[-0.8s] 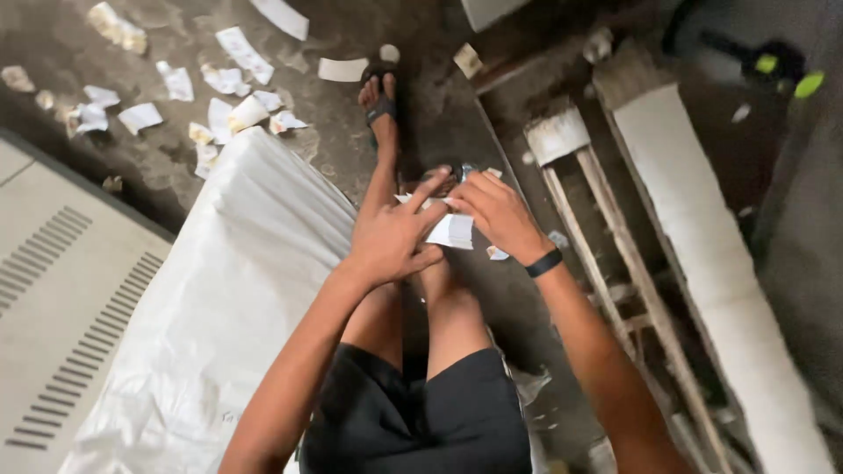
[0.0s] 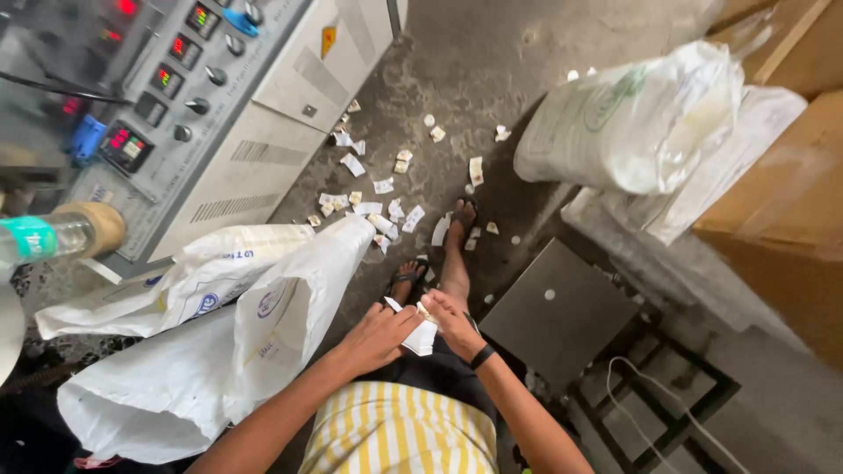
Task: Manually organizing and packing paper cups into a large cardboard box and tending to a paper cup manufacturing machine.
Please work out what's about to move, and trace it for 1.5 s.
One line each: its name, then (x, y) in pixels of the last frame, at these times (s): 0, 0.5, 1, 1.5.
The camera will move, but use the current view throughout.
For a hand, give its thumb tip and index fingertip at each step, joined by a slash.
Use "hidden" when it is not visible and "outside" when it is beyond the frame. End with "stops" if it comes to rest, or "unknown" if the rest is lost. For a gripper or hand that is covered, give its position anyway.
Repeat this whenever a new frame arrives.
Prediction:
bunch of printed white paper cup blanks: (418, 332) (396, 231) (353, 195) outside
left hand: (403, 348)/(423, 318) (388, 261)/(387, 223) (369, 193)/(347, 183) outside
right hand: (426, 298)/(424, 306) (376, 198)/(382, 201) (443, 43)/(439, 53) outside

